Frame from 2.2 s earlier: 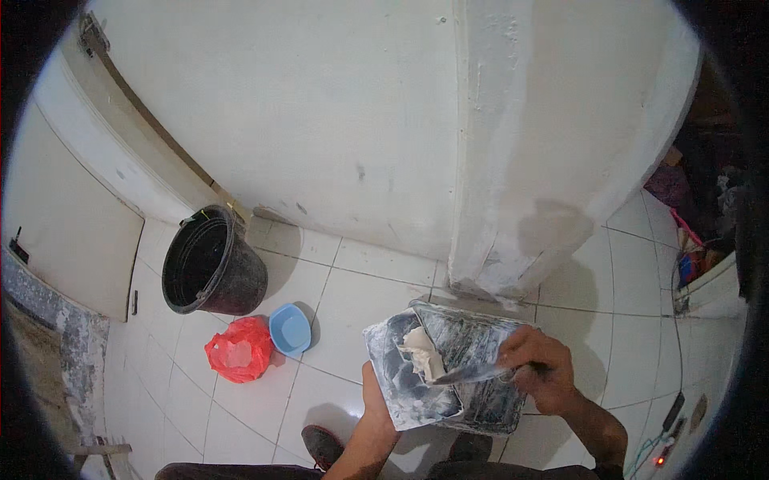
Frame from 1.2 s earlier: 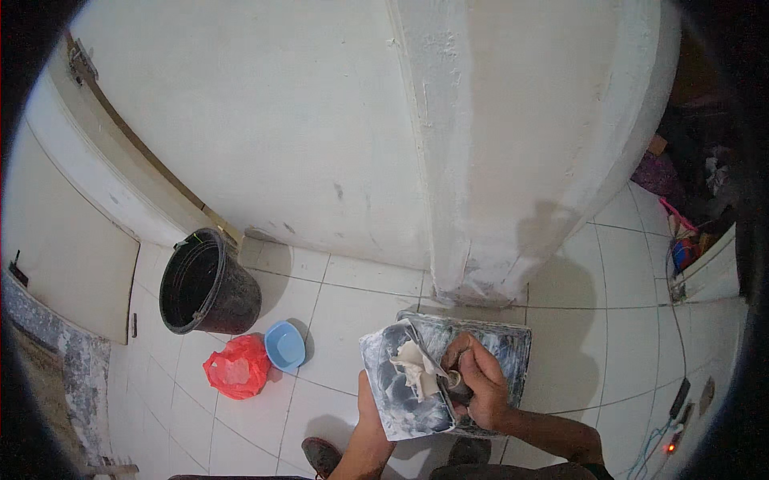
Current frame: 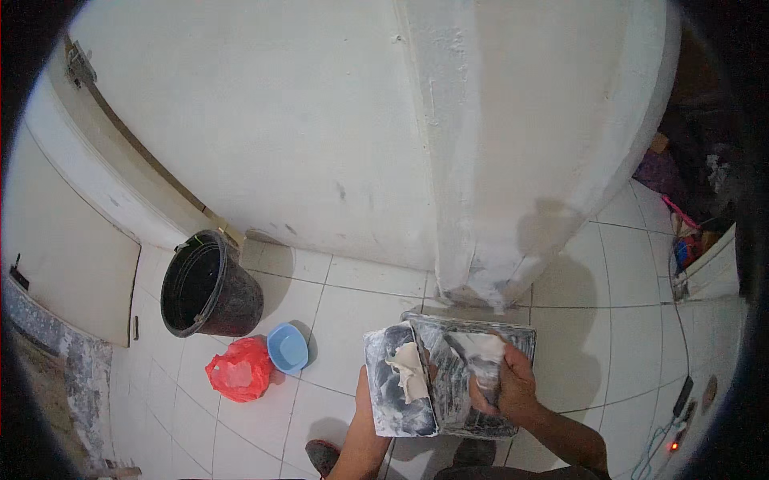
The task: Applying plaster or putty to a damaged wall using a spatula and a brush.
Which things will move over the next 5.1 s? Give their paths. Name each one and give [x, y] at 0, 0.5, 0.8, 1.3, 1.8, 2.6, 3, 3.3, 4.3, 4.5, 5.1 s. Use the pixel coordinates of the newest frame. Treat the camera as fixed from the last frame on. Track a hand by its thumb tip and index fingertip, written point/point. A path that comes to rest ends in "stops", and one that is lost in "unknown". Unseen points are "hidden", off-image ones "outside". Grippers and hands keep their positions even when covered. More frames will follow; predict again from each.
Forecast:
wide rectangular plastering trowel: [400, 380] [410, 384] [410, 382] [401, 376] [409, 372] [412, 381] [417, 386] [408, 386] [406, 378] stops
narrow putty knife: [483, 365] [436, 374] [442, 376] [495, 365] [499, 367] [472, 387] [481, 359] [488, 387] [466, 398] [474, 425] [453, 375]
left hand: [385, 347]/[411, 343] [391, 358]/[415, 344] [390, 356]/[417, 344] [367, 351]/[398, 344] [374, 348]/[408, 333] [377, 354]/[409, 345] [382, 359]/[417, 344] [386, 351]/[416, 338] [384, 343]/[415, 341] [415, 352]/[422, 347] [407, 352]/[420, 343]
right hand: [491, 351]/[474, 368] [471, 348]/[461, 345] [475, 358]/[472, 349] [509, 355]/[502, 356] [521, 382]/[500, 377] [491, 406]/[489, 389] [511, 375]/[496, 368] [522, 390]/[497, 392] [492, 377]/[473, 397] [495, 392]/[481, 405] [485, 363]/[472, 365]

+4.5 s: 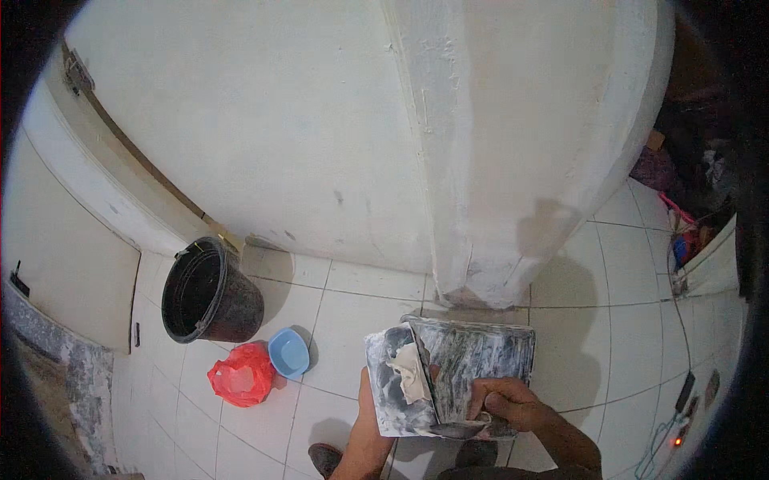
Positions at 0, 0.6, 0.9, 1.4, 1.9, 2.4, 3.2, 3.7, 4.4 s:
wide rectangular plastering trowel: [401, 380] [406, 383] [400, 382] [408, 385] [403, 385] [411, 380] [643, 18] hidden hidden
narrow putty knife: [470, 427] [448, 378] [477, 384] [461, 369] [456, 387] [515, 361] hidden hidden hidden
left hand: [410, 356]/[418, 351] [403, 356]/[416, 347] [390, 351]/[411, 344] [403, 354]/[418, 345] [391, 357]/[408, 349] [381, 356]/[414, 345] outside unknown
right hand: [490, 395]/[476, 407] [480, 366]/[467, 368] [501, 374]/[494, 377] [492, 375]/[467, 379] [476, 377]/[468, 387] [526, 365]/[505, 386] unknown

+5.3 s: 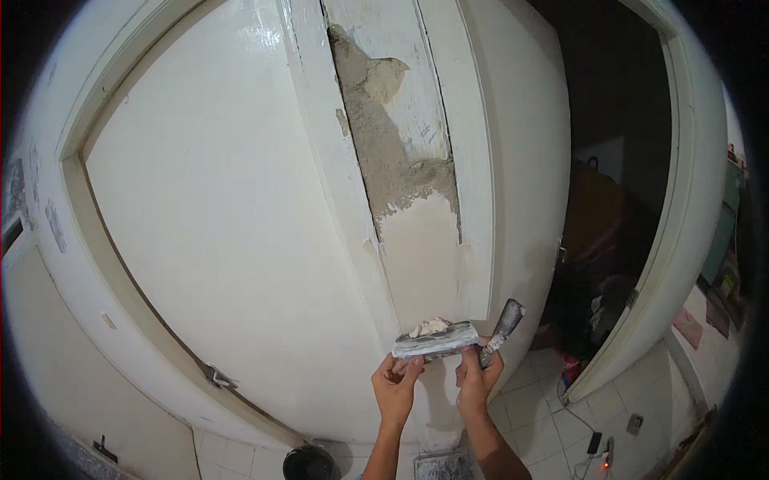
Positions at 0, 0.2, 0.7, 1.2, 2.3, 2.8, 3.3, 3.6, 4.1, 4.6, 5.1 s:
wide rectangular plastering trowel: [435, 341] [437, 347] [431, 301] [406, 155] [426, 275] [458, 325] [398, 419] [384, 428] [394, 445] [391, 455] [396, 452]
narrow putty knife: [503, 330] [503, 333] [509, 288] [520, 150] [511, 258] [552, 307] [479, 415] [457, 442] [441, 445] [441, 426] [455, 443]
left hand: [419, 360]/[415, 354] [420, 360]/[418, 364] [409, 320]/[409, 336] [378, 186]/[385, 210] [408, 289]/[413, 303] [426, 344]/[423, 335] [371, 418]/[381, 400] [366, 428]/[361, 412] [384, 440]/[380, 426] [372, 443]/[386, 431] [378, 442]/[396, 430]
right hand: [467, 347]/[475, 343] [467, 348]/[473, 350] [464, 303]/[467, 316] [462, 169]/[461, 192] [469, 271]/[469, 281] [490, 345]/[498, 339] [481, 443]/[479, 425] [481, 449]/[475, 435] [460, 452]/[454, 437] [455, 442]/[456, 425] [455, 450]/[458, 446]

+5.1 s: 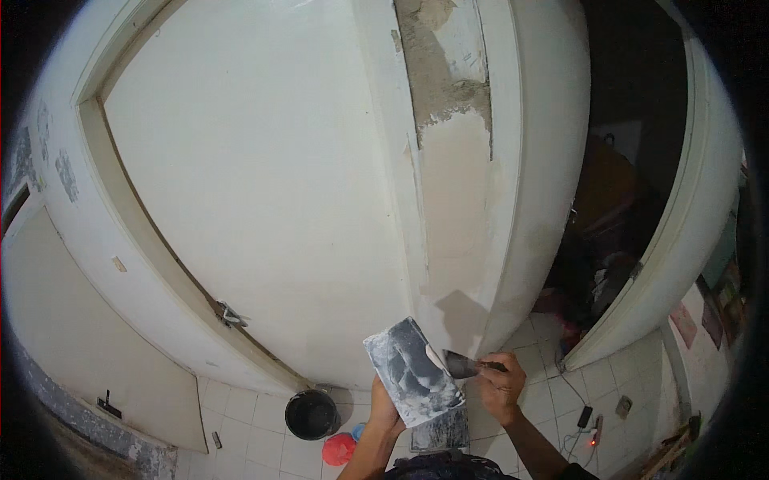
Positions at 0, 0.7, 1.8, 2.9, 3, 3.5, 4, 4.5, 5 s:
wide rectangular plastering trowel: [413, 372] [484, 273] [476, 221] [454, 293] [453, 286] [447, 99] [441, 297] [402, 353] [410, 374]
narrow putty knife: [471, 366] [547, 283] [545, 217] [502, 291] [505, 284] [538, 104] [527, 291] [476, 363] [462, 370]
left hand: [396, 359]/[414, 348] [472, 289]/[459, 274] [464, 233]/[459, 238] [440, 304]/[435, 308] [440, 294]/[436, 302] [428, 108]/[430, 123] [426, 304]/[424, 287] [384, 348]/[389, 331] [397, 363]/[397, 353]
right hand: [471, 376]/[475, 369] [510, 289]/[513, 287] [508, 225]/[506, 236] [473, 297]/[478, 308] [475, 287]/[479, 300] [484, 110]/[485, 124] [478, 319]/[486, 303] [505, 373]/[500, 364] [486, 381]/[482, 370]

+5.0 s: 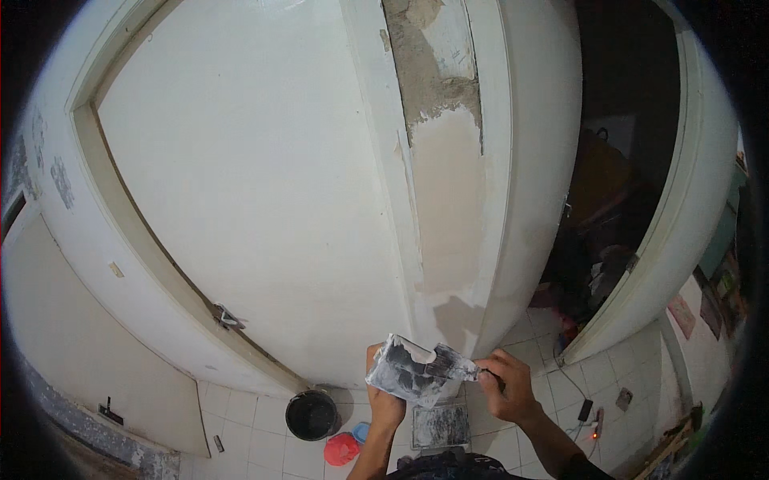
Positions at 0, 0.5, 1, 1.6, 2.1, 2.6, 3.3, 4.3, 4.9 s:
wide rectangular plastering trowel: [408, 371] [431, 390] [407, 380] [411, 385] [430, 343] [447, 314] [447, 272] [450, 317] [452, 259]
narrow putty knife: [460, 366] [448, 349] [456, 386] [444, 376] [503, 363] [497, 315] [509, 274] [498, 315] [514, 256]
left hand: [396, 360]/[395, 350] [418, 375]/[419, 363] [391, 372]/[390, 362] [393, 372]/[410, 365] [416, 346]/[420, 334] [436, 326]/[430, 316] [434, 284]/[431, 286] [438, 330]/[436, 320] [434, 271]/[435, 282]
right hand: [484, 376]/[479, 366] [473, 360]/[468, 349] [477, 392]/[474, 383] [463, 374]/[458, 369] [467, 373]/[474, 353] [469, 323]/[472, 320] [475, 273]/[475, 285] [471, 327]/[475, 322] [479, 263]/[479, 274]

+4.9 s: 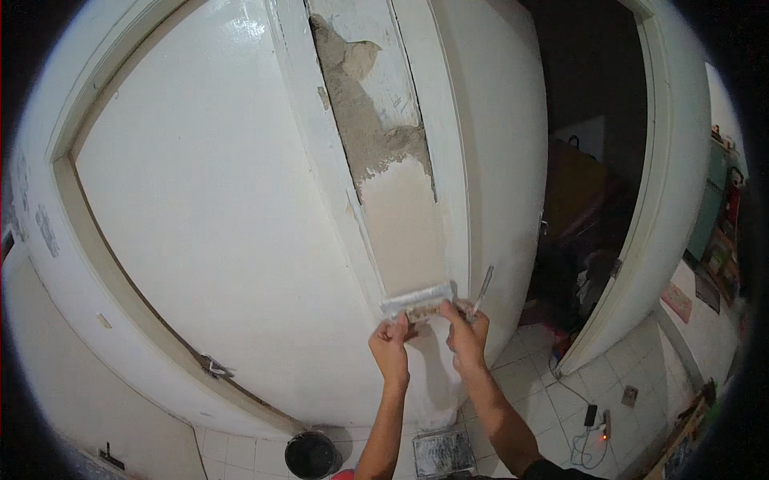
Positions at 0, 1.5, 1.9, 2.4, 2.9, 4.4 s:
wide rectangular plastering trowel: [419, 302] [418, 318] [388, 168] [388, 358] [372, 414] [378, 444]
narrow putty knife: [482, 292] [474, 306] [482, 159] [479, 347] [447, 416] [421, 343]
left hand: [402, 316]/[405, 326] [403, 328]/[406, 343] [366, 183]/[376, 201] [371, 365]/[373, 344] [350, 414]/[359, 396] [362, 442]/[366, 431]
right hand: [447, 304]/[449, 313] [444, 316]/[448, 322] [430, 172]/[435, 185] [434, 373]/[440, 353] [472, 424]/[466, 412] [423, 374]/[426, 352]

